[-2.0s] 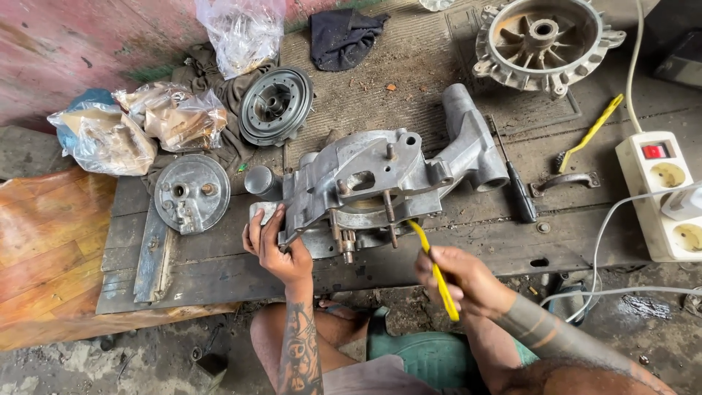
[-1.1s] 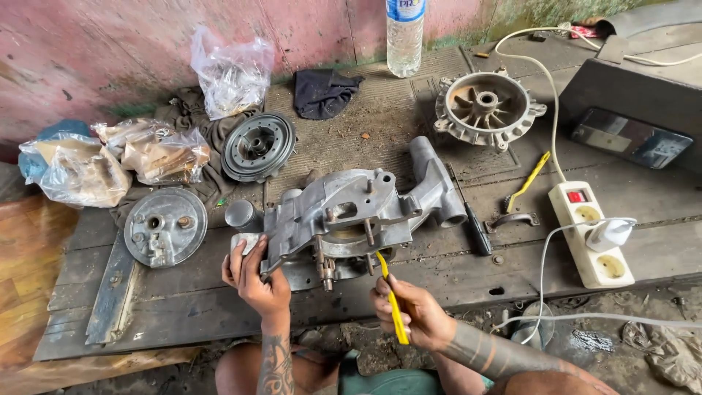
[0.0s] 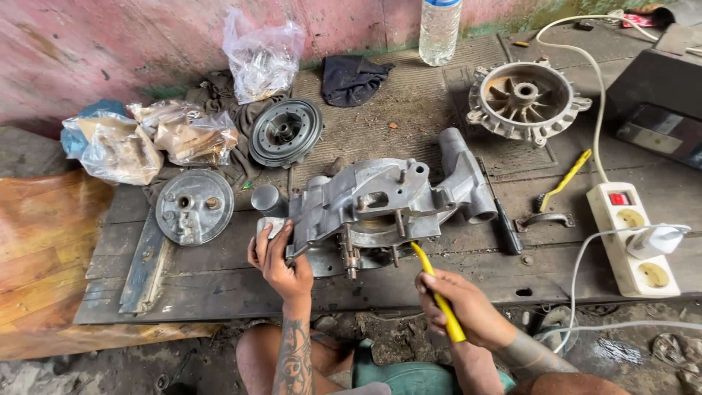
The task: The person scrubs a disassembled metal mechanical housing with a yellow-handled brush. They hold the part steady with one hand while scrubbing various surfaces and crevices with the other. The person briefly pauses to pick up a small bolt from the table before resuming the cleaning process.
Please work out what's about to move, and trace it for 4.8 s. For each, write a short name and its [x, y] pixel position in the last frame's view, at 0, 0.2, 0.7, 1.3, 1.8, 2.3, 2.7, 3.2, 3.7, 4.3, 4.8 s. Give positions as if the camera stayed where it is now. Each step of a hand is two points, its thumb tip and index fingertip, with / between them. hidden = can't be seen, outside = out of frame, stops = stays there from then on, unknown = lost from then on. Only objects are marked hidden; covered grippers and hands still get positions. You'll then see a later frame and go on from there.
yellow-handled wire brush: [435, 289] [440, 288] [428, 288] [407, 289] [411, 296] [416, 299] [415, 289] [418, 287] [424, 311] [428, 300] [435, 286]
right hand: [426, 275]/[423, 293] [439, 283]/[417, 287] [432, 276]/[399, 276] [408, 276]/[400, 286] [409, 279]/[404, 287] [412, 280]/[407, 288] [414, 276]/[398, 284] [414, 279]/[407, 287] [427, 314]/[417, 324] [426, 294]/[424, 311] [437, 283]/[432, 301]

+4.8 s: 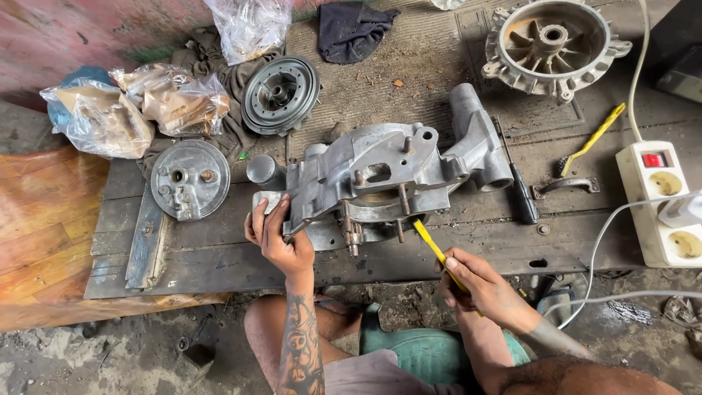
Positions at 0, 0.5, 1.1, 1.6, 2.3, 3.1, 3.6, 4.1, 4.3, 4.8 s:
yellow-handled wire brush: [445, 263] [470, 261] [463, 253] [462, 253] [449, 246] [457, 240] [447, 258] [425, 274] [418, 277] [395, 269]
grey metal engine housing: [386, 178] [391, 180] [391, 180] [392, 180] [388, 180] [364, 184] [366, 180] [357, 179] [359, 183] [370, 182]
right hand: [448, 260]/[442, 279] [468, 263]/[462, 266] [461, 253]/[457, 251] [465, 254]/[464, 252] [454, 249]/[450, 246] [460, 241]/[456, 232] [454, 261]/[451, 274] [426, 276]/[412, 274] [420, 270]/[415, 272] [394, 257]/[387, 257]

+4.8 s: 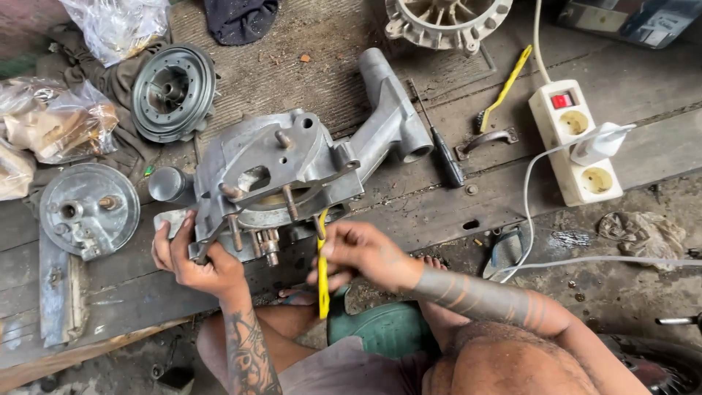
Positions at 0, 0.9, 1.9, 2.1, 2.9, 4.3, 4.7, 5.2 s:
yellow-handled wire brush: [322, 264] [351, 271] [351, 322] [398, 267] [376, 178] hidden [384, 171] [387, 157]
grey metal engine housing: [280, 176] [280, 177] [290, 179] [300, 184] [279, 170] [284, 174] [274, 177] [273, 179]
left hand: [194, 233]/[191, 219] [197, 235]/[194, 220] [190, 247]/[183, 230] [189, 255]/[182, 234] [203, 252]/[181, 226] [212, 152]/[222, 183] [199, 161]/[222, 157] [196, 168]/[221, 159]
right hand: [319, 253]/[314, 253] [340, 265]/[345, 258] [345, 335]/[354, 330] [397, 282]/[379, 277] [362, 187]/[369, 173] unknown

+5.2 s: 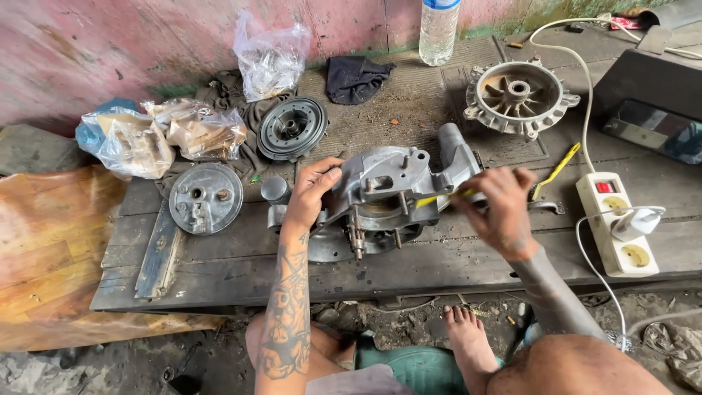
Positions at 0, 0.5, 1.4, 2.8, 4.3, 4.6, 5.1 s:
yellow-handled wire brush: [465, 194] [490, 192] [464, 199] [471, 197] [506, 191] [489, 196] [475, 196]
left hand: [341, 171]/[354, 170] [341, 166]/[354, 167] [338, 165]/[356, 155] stops
right hand: [449, 203]/[458, 196] [455, 201]/[462, 195] [441, 214]/[448, 208] [455, 202]/[462, 197] [473, 191]/[480, 191] [466, 198]/[474, 196] [461, 201]/[465, 195]

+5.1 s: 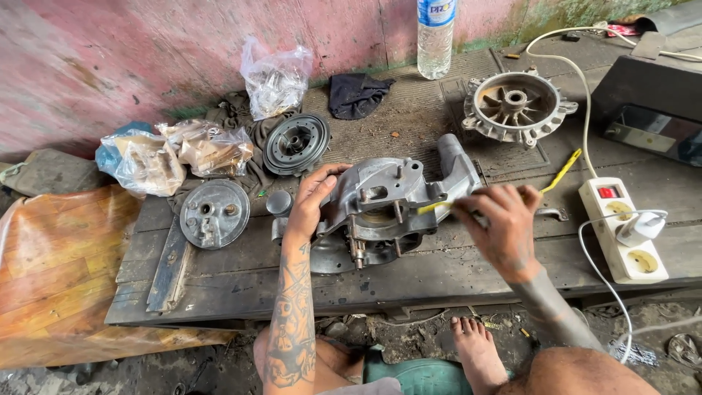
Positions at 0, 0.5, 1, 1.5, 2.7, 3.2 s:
yellow-handled wire brush: [472, 202] [484, 197] [472, 212] [490, 193] [505, 193] [473, 214]
right hand: [458, 206]/[461, 201] [459, 200]/[462, 196] [454, 215]/[456, 208] [458, 198]/[462, 193] [475, 201]/[476, 198] [464, 212]/[464, 212]

